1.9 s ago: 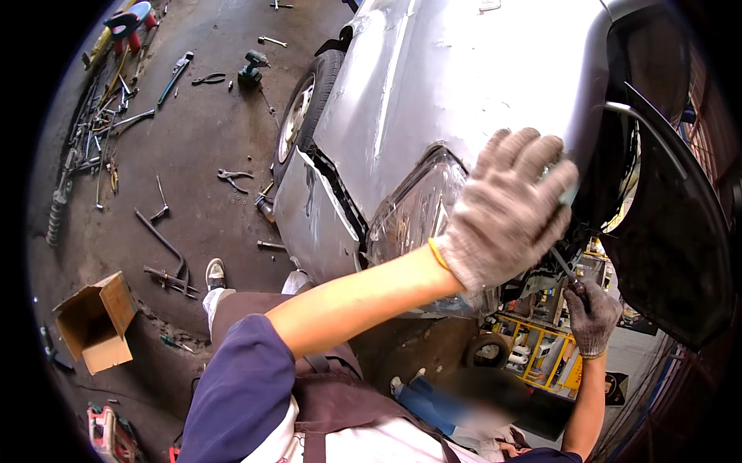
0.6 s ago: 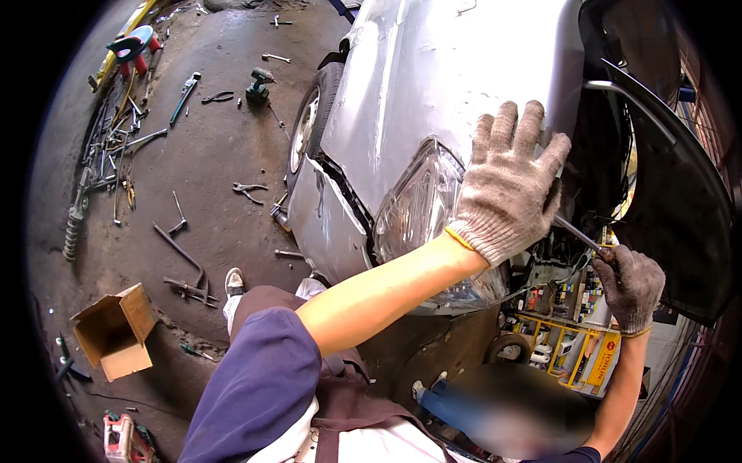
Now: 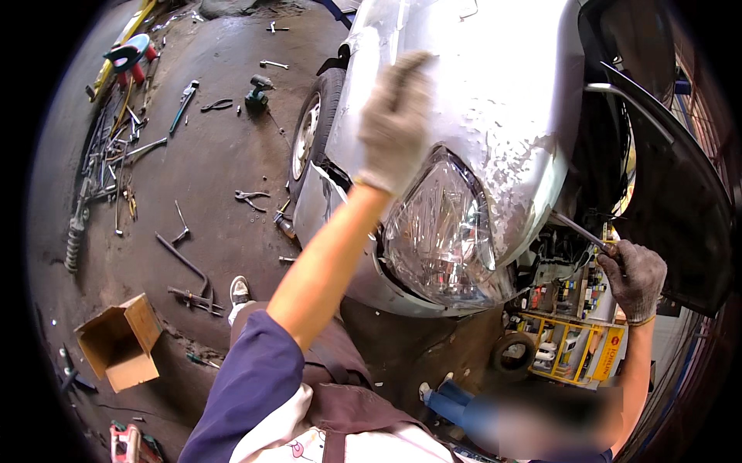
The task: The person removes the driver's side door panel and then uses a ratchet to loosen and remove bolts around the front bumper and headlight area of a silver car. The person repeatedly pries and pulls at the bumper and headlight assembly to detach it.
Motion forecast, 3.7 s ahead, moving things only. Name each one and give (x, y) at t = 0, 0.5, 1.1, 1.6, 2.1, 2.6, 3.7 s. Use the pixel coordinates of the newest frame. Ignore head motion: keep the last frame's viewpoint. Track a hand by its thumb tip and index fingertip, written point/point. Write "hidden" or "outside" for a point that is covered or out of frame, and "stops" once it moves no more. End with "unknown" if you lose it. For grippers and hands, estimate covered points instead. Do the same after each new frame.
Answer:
long screwdriver with dark handle: (592, 238) (589, 245) (585, 254) (589, 246) stops
left hand: (434, 81)/(438, 61) (451, 83)/(442, 67) (507, 283)/(514, 203) (508, 256)/(535, 209) (514, 250)/(538, 202) (499, 222)/(520, 181) (415, 70)/(419, 63)
right hand: (604, 258)/(618, 252) (602, 265)/(616, 256) (599, 273)/(615, 264) (601, 264)/(618, 252) (601, 257)/(619, 247) (603, 255)/(619, 248) (601, 262)/(620, 247)

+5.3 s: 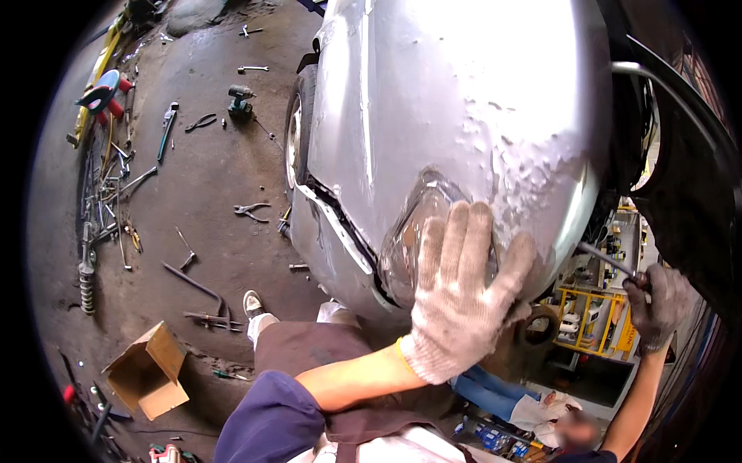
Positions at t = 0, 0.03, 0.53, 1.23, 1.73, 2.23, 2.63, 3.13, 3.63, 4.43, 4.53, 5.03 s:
long screwdriver with dark handle: (620, 267) (621, 264) (613, 259) (586, 291) (582, 280) (584, 276) (585, 283) (592, 277) (595, 276) (616, 282) (619, 281) (625, 294)
left hand: (513, 301)/(524, 233) (510, 296)/(522, 230) (507, 299)/(525, 224) (515, 305)/(529, 231) (507, 309)/(521, 226) (505, 295)/(526, 219) (520, 310)/(514, 212) (378, 119)/(353, 69) (417, 113)/(402, 77) (433, 305)/(405, 253) (431, 312)/(399, 264) (429, 312)/(399, 258)
right hand: (628, 280)/(649, 277) (628, 276)/(649, 274) (628, 282)/(648, 273) (585, 300)/(602, 298) (581, 298)/(597, 301) (589, 295)/(600, 297) (588, 297)/(598, 301) (598, 295)/(611, 298) (601, 289)/(614, 291) (611, 289)/(620, 287) (613, 288)/(621, 286) (614, 294)/(622, 293)

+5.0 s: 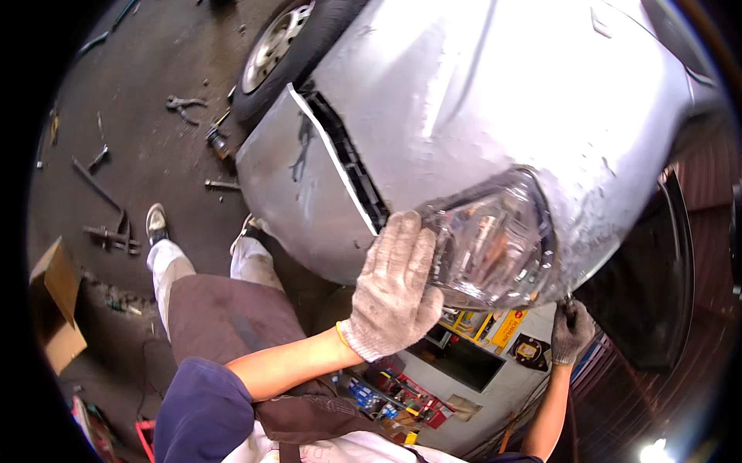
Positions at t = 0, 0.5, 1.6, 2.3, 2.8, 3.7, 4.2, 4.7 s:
long screwdriver with dark handle: (569, 307) (555, 287) (567, 287) (560, 278) (552, 273) (545, 276) stops
left hand: (426, 288)/(426, 228) (510, 232)/(534, 175) (505, 329)/(532, 296) (517, 311)/(550, 273) (523, 198)/(508, 126) (522, 174)/(505, 97) (517, 123)/(504, 63) outside
right hand: (559, 304)/(567, 305) (555, 298)/(565, 300) (561, 293)/(568, 298) (557, 291)/(565, 295) (551, 290)/(563, 300) stops

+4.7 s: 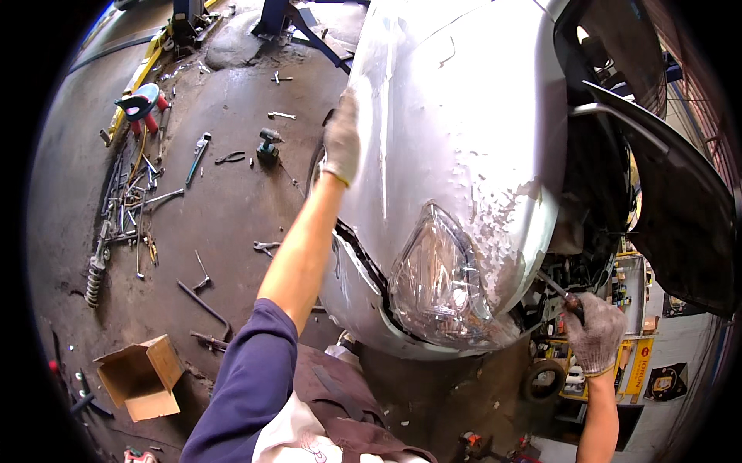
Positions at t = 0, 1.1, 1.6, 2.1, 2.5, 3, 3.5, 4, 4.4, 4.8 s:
long screwdriver with dark handle: (563, 294) (571, 299) (577, 294) (576, 293) (575, 296) (581, 292) (582, 293) (583, 296) stops
left hand: (348, 101)/(351, 86) (414, 158)/(402, 136) (403, 183)/(396, 157) (378, 216)/(374, 194) (435, 225)/(423, 188) (463, 287)/(443, 236) (389, 141)/(381, 123) (431, 164)/(419, 140) (434, 192)/(422, 161) (435, 221)/(424, 185)
right hand: (569, 306)/(583, 308) (574, 309)/(587, 311) (580, 305)/(589, 304) (578, 306)/(587, 304) (578, 310)/(587, 308) (587, 305)/(595, 301) (587, 300)/(596, 301) (585, 308)/(594, 306) stops

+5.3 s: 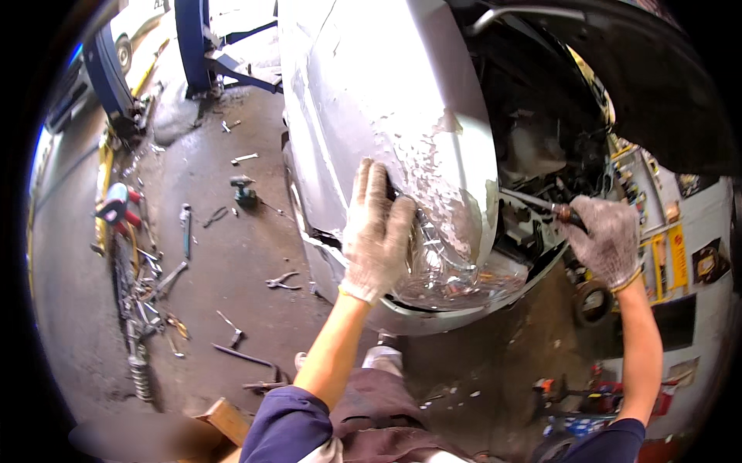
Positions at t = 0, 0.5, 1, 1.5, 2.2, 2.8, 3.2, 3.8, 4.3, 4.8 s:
long screwdriver with dark handle: (547, 206) (550, 221) (562, 225) (557, 218) (563, 225) (563, 229) (562, 226) (576, 188) (569, 176) (571, 175)
left hand: (406, 204)/(376, 166) (503, 208)/(452, 156) (484, 206)/(458, 158) (499, 208)/(462, 156) (487, 196)/(465, 149) (486, 198)/(461, 151) (458, 209)/(421, 160) (368, 181)/(347, 158) (375, 175)/(350, 148) (375, 176)/(351, 153)
right hand: (565, 218)/(583, 219) (565, 230)/(580, 230) (572, 236)/(582, 232) (568, 234)/(576, 226) (569, 238)/(576, 233) (569, 240)/(576, 237) (570, 241)/(576, 236) (606, 192)/(601, 176) (597, 180)/(597, 169) (595, 177)/(600, 172)

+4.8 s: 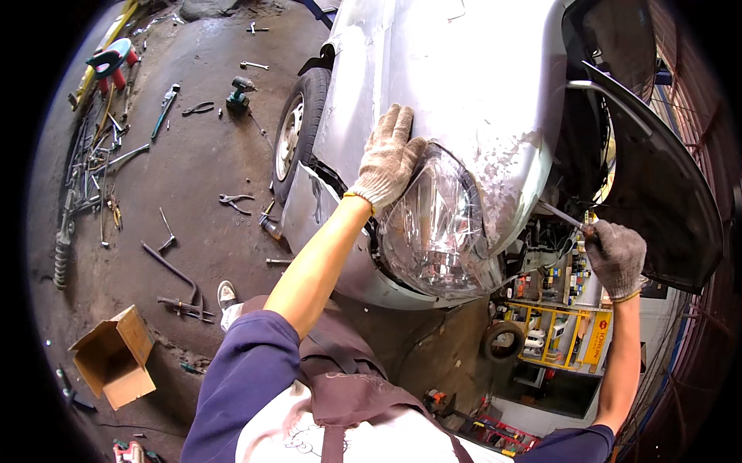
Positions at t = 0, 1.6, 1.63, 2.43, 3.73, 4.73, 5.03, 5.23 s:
long screwdriver with dark handle: (576, 225) (584, 240) (583, 239) (580, 230) (566, 246) (572, 273) (584, 287) (576, 281)
left hand: (418, 140)/(403, 108) (498, 255)/(469, 180) (497, 255)/(468, 180) (416, 61)/(407, 49) (495, 255)/(482, 187) (495, 280)/(503, 235) (489, 282)/(512, 245) (482, 277)/(505, 238)
right hand: (592, 235)/(600, 234) (600, 245)/(603, 240) (599, 244)/(603, 240) (598, 239)/(602, 233) (577, 264)/(582, 259) (576, 276)/(579, 271) stops

